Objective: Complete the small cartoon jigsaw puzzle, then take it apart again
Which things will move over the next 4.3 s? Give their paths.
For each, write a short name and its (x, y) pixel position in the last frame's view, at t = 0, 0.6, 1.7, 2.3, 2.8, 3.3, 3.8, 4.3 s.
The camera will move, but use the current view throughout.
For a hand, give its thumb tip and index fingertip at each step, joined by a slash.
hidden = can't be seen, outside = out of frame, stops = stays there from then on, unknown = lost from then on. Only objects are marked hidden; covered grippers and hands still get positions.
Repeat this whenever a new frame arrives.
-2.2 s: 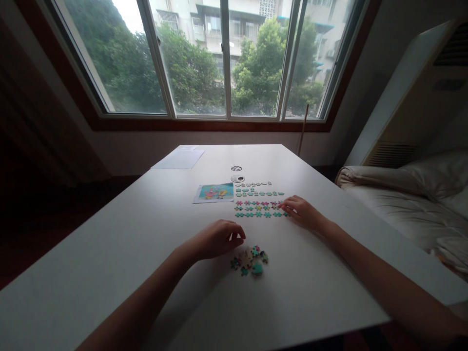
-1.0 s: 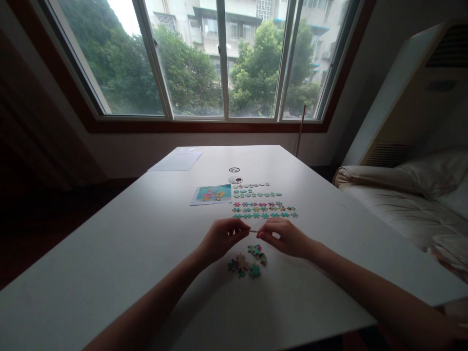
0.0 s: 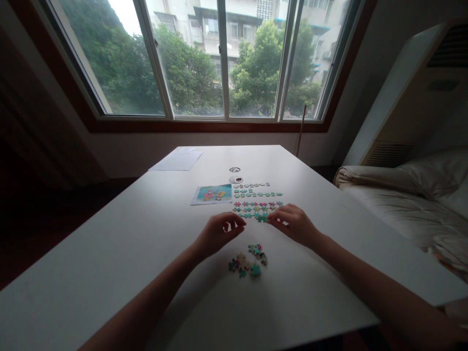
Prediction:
teal puzzle piece: (262, 218) (272, 208) (260, 196) (256, 191) stops
left hand: (242, 228)/(244, 228) (237, 233)/(242, 235) (235, 236)/(241, 238) (234, 236)/(239, 238) (234, 236)/(238, 238) (236, 236)/(241, 238) (239, 238)/(244, 241) (249, 249)/(250, 241)
right hand: (270, 222)/(269, 221) (280, 212)/(278, 210) (265, 198)/(265, 198) (259, 190)/(260, 190) (261, 224)/(257, 224) (261, 250)/(255, 247) (262, 254)/(255, 248) (260, 246)/(257, 240)

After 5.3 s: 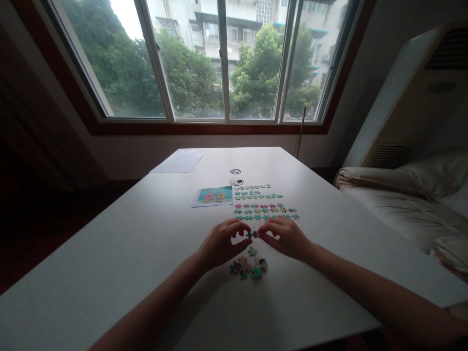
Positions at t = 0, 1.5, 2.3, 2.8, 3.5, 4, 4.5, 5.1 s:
teal and magenta puzzle piece: (252, 235) (291, 206) stops
light green puzzle piece: (252, 252) hidden (244, 226) (250, 226) (256, 222) (281, 199) (279, 191) (269, 185)
left hand: (249, 241)/(250, 233) (242, 245)/(247, 243) (246, 227)/(242, 225) (252, 230)/(248, 225) (248, 228)/(248, 226) (239, 239)/(244, 242) (236, 240)/(241, 244) (235, 238)/(238, 242)
right hand: (261, 236)/(260, 235) (294, 205)/(294, 206) (261, 232)/(260, 232) (256, 232)/(256, 230) (263, 228)/(262, 221) (286, 206)/(285, 199) (281, 194)/(283, 192) (271, 186)/(273, 185)

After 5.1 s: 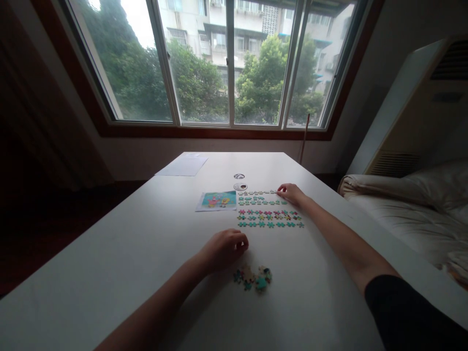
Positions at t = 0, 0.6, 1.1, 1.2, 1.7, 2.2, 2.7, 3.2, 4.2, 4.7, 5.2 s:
green and black puzzle piece: (268, 272) (268, 272) (268, 272) (268, 272) (268, 272) (268, 272) (268, 272) (268, 272) (265, 256) (263, 242) (261, 243)
left hand: (243, 246)/(246, 251) (242, 247)/(246, 251) (242, 248)/(246, 252) (242, 248)/(246, 252) (244, 248)/(247, 251) (244, 248)/(248, 252) (244, 248)/(247, 251) (243, 247)/(246, 250) (250, 248)/(253, 251) (263, 244)/(261, 249) (261, 242)/(259, 248)
right hand: (278, 193)/(279, 192) (280, 204)/(278, 202) (280, 201)/(279, 201) (279, 202)/(279, 201) (277, 202)/(277, 201) (269, 202)/(268, 201) (263, 196)/(263, 197) (261, 196)/(260, 197) (272, 262)/(269, 257) (265, 251)/(268, 249) (267, 253)/(265, 240)

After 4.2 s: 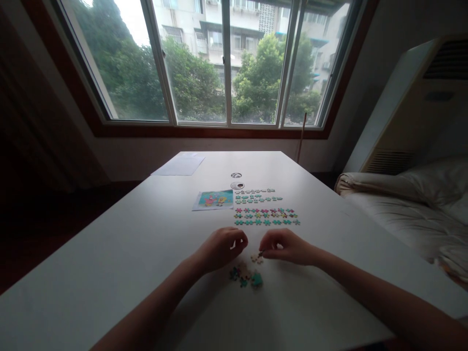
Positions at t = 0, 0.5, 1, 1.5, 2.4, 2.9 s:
green and black puzzle piece: (260, 253) (258, 240) (256, 240) (266, 224) (274, 205) (279, 191)
left hand: (243, 245)/(247, 248) (256, 240)/(254, 245) (254, 238)/(252, 244) (252, 235)/(250, 241) (253, 253)/(256, 254) (251, 257)/(255, 256)
right hand: (265, 258)/(262, 253) (258, 248)/(261, 246) (260, 249)/(259, 236) (269, 233)/(268, 222) (276, 209)/(275, 203) (279, 193)/(280, 190)

